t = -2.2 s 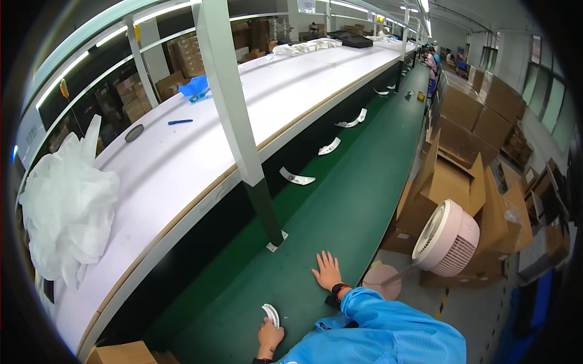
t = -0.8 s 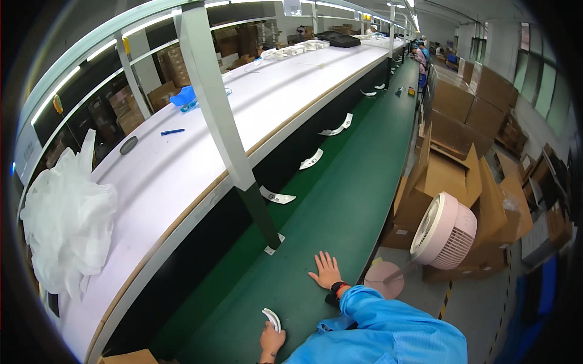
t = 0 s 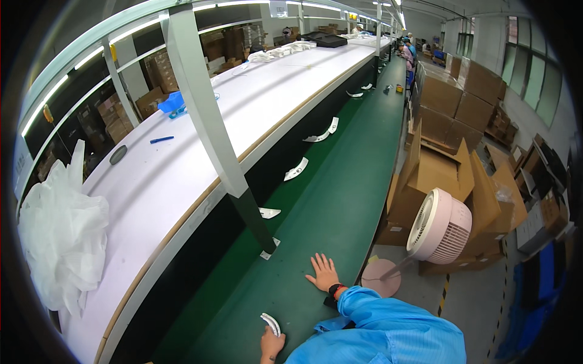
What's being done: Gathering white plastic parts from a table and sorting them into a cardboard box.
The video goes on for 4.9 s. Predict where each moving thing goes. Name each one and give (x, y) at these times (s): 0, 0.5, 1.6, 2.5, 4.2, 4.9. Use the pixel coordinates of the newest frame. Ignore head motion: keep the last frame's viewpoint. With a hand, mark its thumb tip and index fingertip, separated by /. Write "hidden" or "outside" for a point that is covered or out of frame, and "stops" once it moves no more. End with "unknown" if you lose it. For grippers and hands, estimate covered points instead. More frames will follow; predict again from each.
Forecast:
stack of curved white plastic parts: (271, 324) (273, 323) (273, 324) (237, 321) (269, 340) (268, 341)
curved white plastic part: (268, 213) (268, 213) (199, 239) (150, 309) hidden hidden
curved white plastic part: (296, 169) (296, 169) (296, 169) (296, 169) (262, 224) (237, 226)
left hand: (282, 335)/(270, 330) (283, 333)/(273, 329) (286, 331)/(275, 328) (235, 309)/(236, 309) (275, 334)/(274, 333) (274, 333)/(273, 333)
right hand: (306, 276)/(313, 257) (309, 274)/(314, 257) (246, 250)/(245, 238) (247, 313)/(237, 300) (252, 225)/(255, 223) (227, 246)/(229, 241)

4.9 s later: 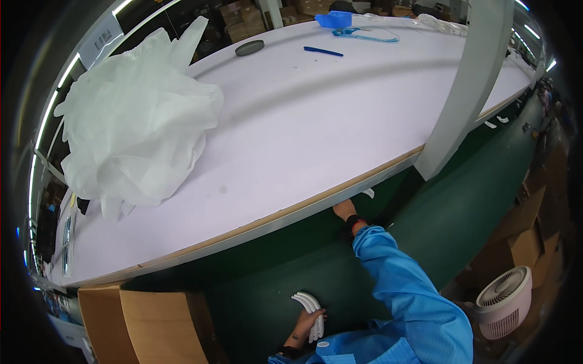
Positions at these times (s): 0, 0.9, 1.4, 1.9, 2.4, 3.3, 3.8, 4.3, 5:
stack of curved white plastic parts: (312, 313) (307, 315) (307, 290) (320, 293) (331, 294) (80, 341) (160, 340) (190, 351) (191, 352)
curved white plastic part: (367, 192) (339, 242) (312, 283) hidden hidden hidden hidden hidden hidden
left hand: (323, 310)/(321, 308) (317, 311)/(316, 310) (315, 284)/(313, 275) (332, 291)/(329, 280) (342, 308)/(326, 293) (95, 351)/(76, 337) (167, 348)/(157, 341) (200, 361)/(187, 355) (203, 361)/(180, 354)
right hand: (330, 198)/(333, 193) (330, 204)/(327, 200) (321, 284)/(311, 278) (331, 278)/(325, 267) (335, 273)/(323, 277) (302, 302)/(297, 295) (347, 277)/(347, 276) (371, 272)/(371, 277) (364, 285)/(363, 293)

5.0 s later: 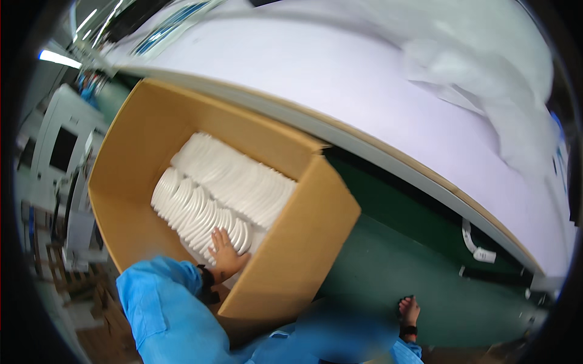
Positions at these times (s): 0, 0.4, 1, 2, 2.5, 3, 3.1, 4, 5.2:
curved white plastic part: (468, 238) (468, 238) (427, 216) (370, 265) (358, 272) (373, 262) (381, 263) (398, 265) (393, 270)
curved white plastic part: (486, 256) (486, 256) (486, 256) (486, 256) (465, 244) (453, 280) (450, 284) hidden hidden
left hand: (242, 254)/(218, 229) (197, 193)/(192, 181) (410, 274)/(409, 270) (392, 271)/(391, 263) (389, 276)/(384, 274) (408, 267)/(404, 260) (414, 265)/(410, 257) (439, 279)/(438, 272) (438, 280)/(439, 269)
right hand: (415, 296)/(406, 299) (415, 292)/(405, 294) (451, 231)/(454, 233) (412, 265)/(410, 257) (439, 231)/(438, 226) (414, 285)/(425, 268) (409, 292)/(423, 275) (420, 306)/(424, 292) (427, 300)/(416, 292)

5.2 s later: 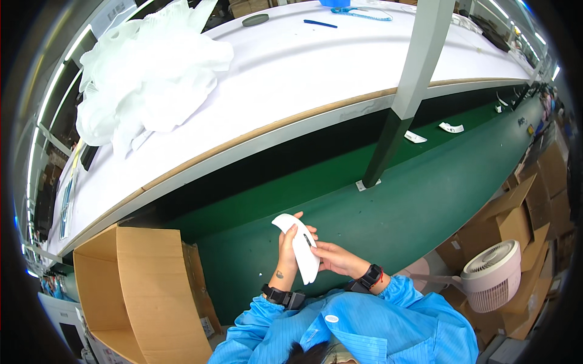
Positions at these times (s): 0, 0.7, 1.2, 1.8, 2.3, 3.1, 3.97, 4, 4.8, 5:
curved white plastic part: (301, 244) (298, 245) (298, 250) (290, 267) (288, 268) (291, 247) (297, 240) (297, 241) (298, 251) (295, 256)
curved white plastic part: (414, 137) (414, 137) (414, 137) (414, 137) (368, 150) (272, 178) (285, 240) (283, 242) hidden hidden
left hand: (295, 225)/(300, 213) (295, 228)/(299, 224) (293, 228)/(297, 230) (293, 249)/(292, 252) (291, 252)/(290, 254) (288, 230)/(291, 233) (301, 223)/(298, 222) (301, 224)/(297, 222) (295, 230)/(296, 232) (294, 236)/(294, 238)
right hand: (313, 245)/(303, 247) (308, 250)/(304, 248) (306, 255)/(307, 256) (342, 186)/(348, 179) unknown

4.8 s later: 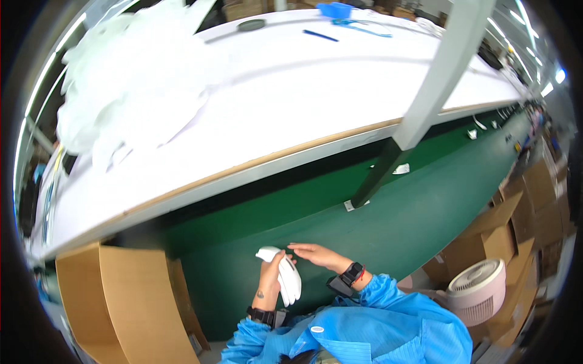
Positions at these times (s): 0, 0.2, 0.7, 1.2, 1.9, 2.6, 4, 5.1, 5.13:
curved white plastic part: (285, 272) (282, 276) (276, 285) (275, 271) (281, 266) (291, 267) (243, 282) (169, 314) (170, 314)
curved white plastic part: (400, 169) (400, 169) (389, 171) (312, 198) (269, 260) (291, 275) hidden hidden hidden
left hand: (283, 251)/(283, 252) (280, 257)/(280, 258) (274, 266)/(274, 268) (270, 252)/(270, 254) (275, 245)/(277, 247) (289, 248)/(292, 245) (246, 295)/(217, 275) (177, 323)/(166, 316) (179, 323)/(168, 317)
right hand: (296, 249)/(290, 244) (313, 207)/(318, 199) (365, 167)/(375, 169) (324, 211)/(320, 207) (304, 276)/(296, 270) (306, 275)/(300, 250) (269, 302)/(259, 268) (312, 255)/(309, 238) (312, 255)/(309, 238)

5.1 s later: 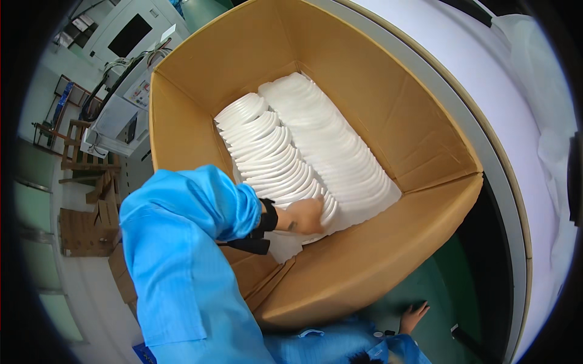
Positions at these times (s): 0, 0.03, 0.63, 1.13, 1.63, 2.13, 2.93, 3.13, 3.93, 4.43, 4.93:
left hand: (319, 227)/(314, 202) (320, 229)/(314, 206) (321, 238)/(314, 206) (322, 237)/(317, 201) (324, 229)/(326, 196) (307, 245)/(328, 231) (295, 239)/(315, 233) (296, 237)/(317, 233) (287, 225)/(307, 219) (377, 180)/(385, 167) (526, 239)/(529, 215)

